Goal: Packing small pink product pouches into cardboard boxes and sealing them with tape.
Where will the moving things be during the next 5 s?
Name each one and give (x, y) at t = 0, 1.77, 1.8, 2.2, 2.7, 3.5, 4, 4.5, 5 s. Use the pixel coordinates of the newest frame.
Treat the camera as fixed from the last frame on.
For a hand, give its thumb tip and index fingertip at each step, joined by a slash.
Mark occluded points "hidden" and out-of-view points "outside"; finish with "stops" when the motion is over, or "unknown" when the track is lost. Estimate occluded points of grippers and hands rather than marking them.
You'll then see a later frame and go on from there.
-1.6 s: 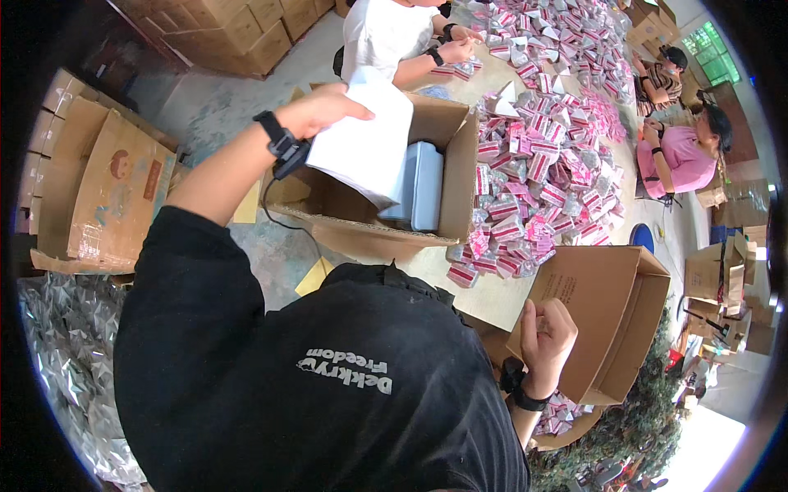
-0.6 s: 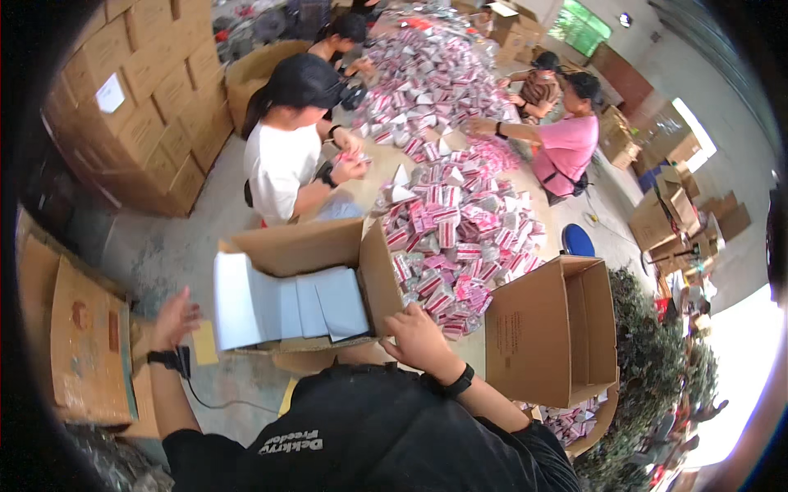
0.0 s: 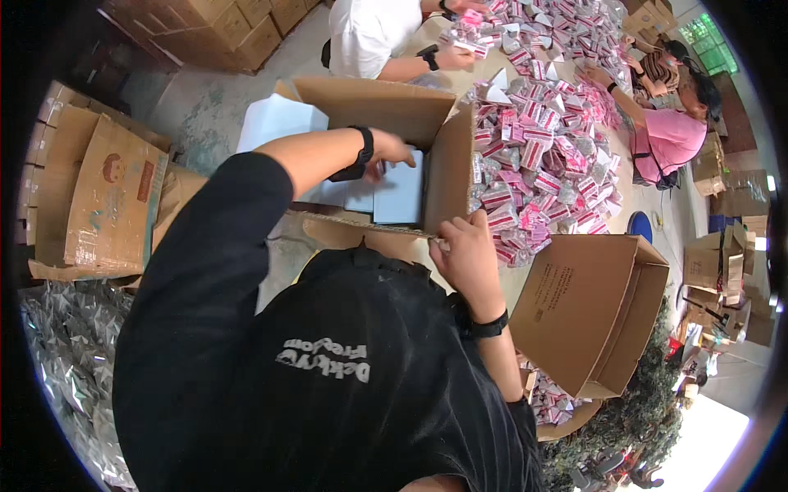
white paper liner sheet: hidden (292, 98) (293, 104) (285, 150) (278, 147) (481, 155) (493, 164) (583, 218) (612, 207)
left hand: (418, 166)/(395, 163) (195, 15)/(211, 16) (194, 23)/(209, 22) (241, 110)/(245, 98) (227, 115)/(227, 122) (447, 146)/(467, 159) (367, 99)/(402, 91) (580, 163)/(578, 155) (638, 157)/(638, 156)
right hand: (438, 243)/(447, 239) (443, 251)/(452, 250) (442, 251)/(451, 250) (444, 249)/(452, 246) (445, 250)/(451, 246) (483, 228)/(475, 220) (555, 226)/(554, 212) (673, 275)/(676, 251) (639, 259)/(649, 233)

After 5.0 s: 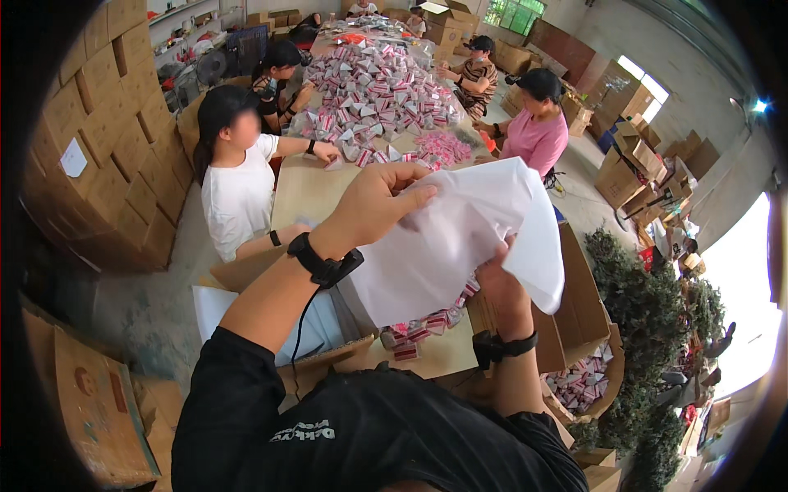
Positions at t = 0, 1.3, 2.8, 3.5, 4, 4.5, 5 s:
white paper liner sheet: (453, 234) (421, 216) (569, 267) (601, 301) (567, 304) (568, 307) (554, 294)
left hand: (433, 194)/(438, 190) (387, 128)/(415, 133) (471, 265)/(482, 277) (552, 294)/(546, 271) (528, 247)/(524, 237) (530, 236)/(537, 217) (540, 254)/(539, 238)
right hand: (509, 244)/(505, 219) (508, 264)/(531, 238) (660, 228)/(660, 207) (659, 283)/(661, 279) (607, 340)/(605, 327) (606, 340)/(628, 315) (532, 335)/(539, 302)

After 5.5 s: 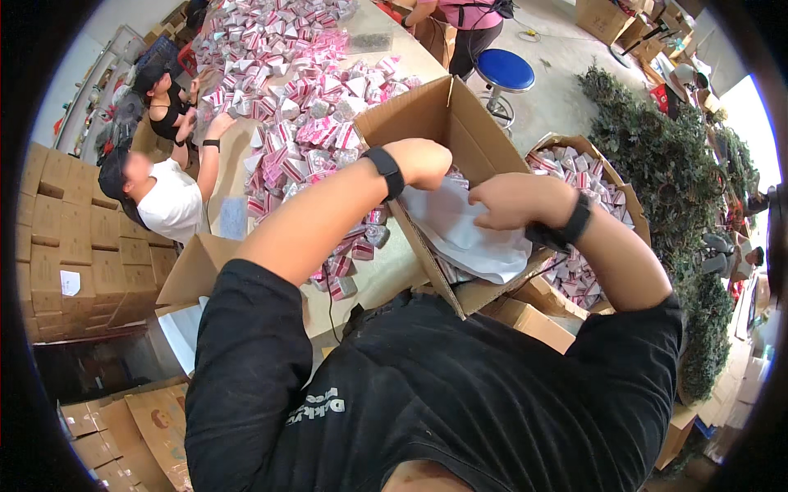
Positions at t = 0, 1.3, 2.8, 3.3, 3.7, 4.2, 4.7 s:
white paper liner sheet: (465, 234) (453, 214) (455, 221) (330, 199) stops
left hand: (427, 178)/(425, 177) (437, 140)/(428, 137) (440, 228)/(442, 171) (459, 93)/(461, 96) (169, 194)/(173, 179) (127, 395)/(118, 382) unknown
right hand: (479, 229)/(480, 209) (461, 276)/(478, 269) (464, 263)/(477, 248) (479, 249)/(486, 236) (495, 258)/(496, 245) (331, 297)/(334, 279) (347, 177)/(359, 166)

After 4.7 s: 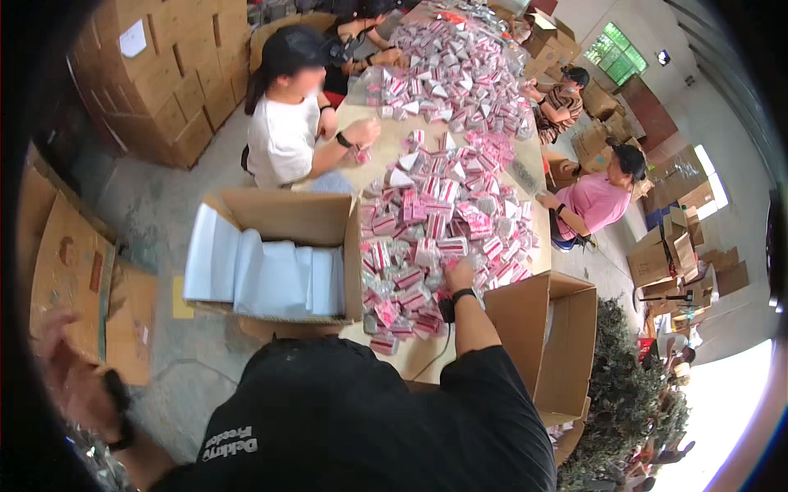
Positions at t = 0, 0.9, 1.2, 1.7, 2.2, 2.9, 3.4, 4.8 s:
bunch of pink product pouches: (458, 261) (634, 306) (588, 364) hidden hidden hidden hidden hidden
bunch of pink product pouches: hidden hidden hidden hidden (443, 290) (451, 309) (564, 298) hidden
right hand: (444, 263)/(457, 263) (682, 277)/(686, 275) (617, 356)/(628, 353) (558, 346)/(562, 347) (435, 291)/(459, 295) (463, 308)/(464, 311) (612, 302)/(610, 303) (385, 314)/(393, 299)

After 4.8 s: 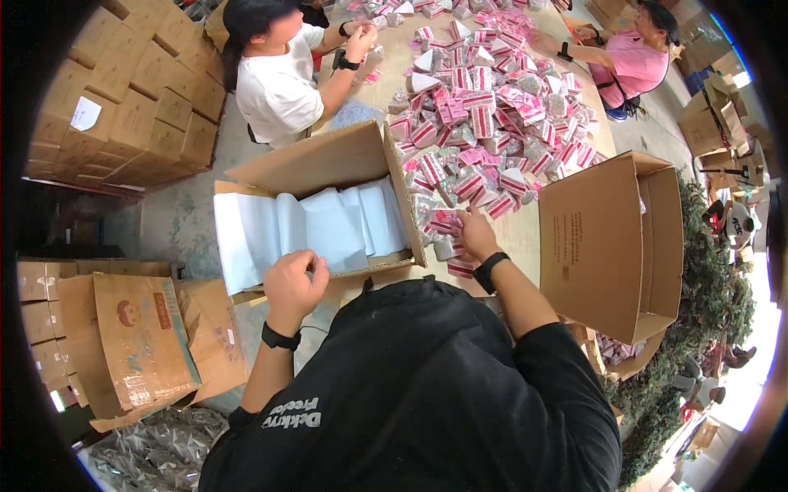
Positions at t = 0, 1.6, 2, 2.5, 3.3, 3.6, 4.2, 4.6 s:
bunch of pink product pouches: (446, 231) (673, 281) (668, 278) (681, 280) (705, 284) (706, 283) (652, 286) (648, 287)
single pink product pouch: hidden (480, 205) (454, 235) (455, 233) (447, 233) (446, 232) (425, 225) (422, 228)
right hand: (456, 229)/(460, 211) (681, 291)/(684, 274) (669, 284)/(670, 265) (693, 258)/(687, 253) (713, 273)/(706, 268) (713, 274)/(707, 268) (655, 288)/(652, 282) (630, 305)/(630, 299)

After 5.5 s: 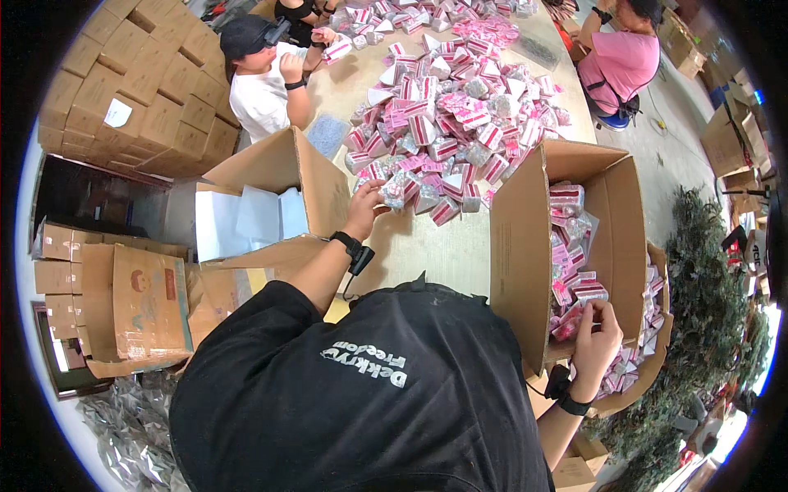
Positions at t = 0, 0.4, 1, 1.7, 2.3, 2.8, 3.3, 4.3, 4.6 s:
single pink product pouch: (396, 191) (395, 169) hidden hidden hidden hidden hidden hidden hidden
bunch of pink product pouches: hidden hidden hidden (431, 178) (422, 210) (419, 227) (410, 166) (564, 238) (554, 236)
left hand: (379, 193)/(385, 182) (386, 156)/(394, 158) (407, 43)/(416, 59) (428, 171)/(413, 166) (418, 212)/(421, 213) (418, 216)/(419, 199) (401, 145)/(412, 140) (577, 234)/(587, 204) (532, 246)/(583, 217)
right hand: (591, 305)/(591, 307) (589, 306)/(589, 307) (587, 307)/(588, 309) (588, 316)/(588, 318) (589, 315)/(589, 317) (588, 317)/(587, 317) (592, 316)/(591, 317) (586, 327)/(587, 328) (604, 343)/(610, 343)

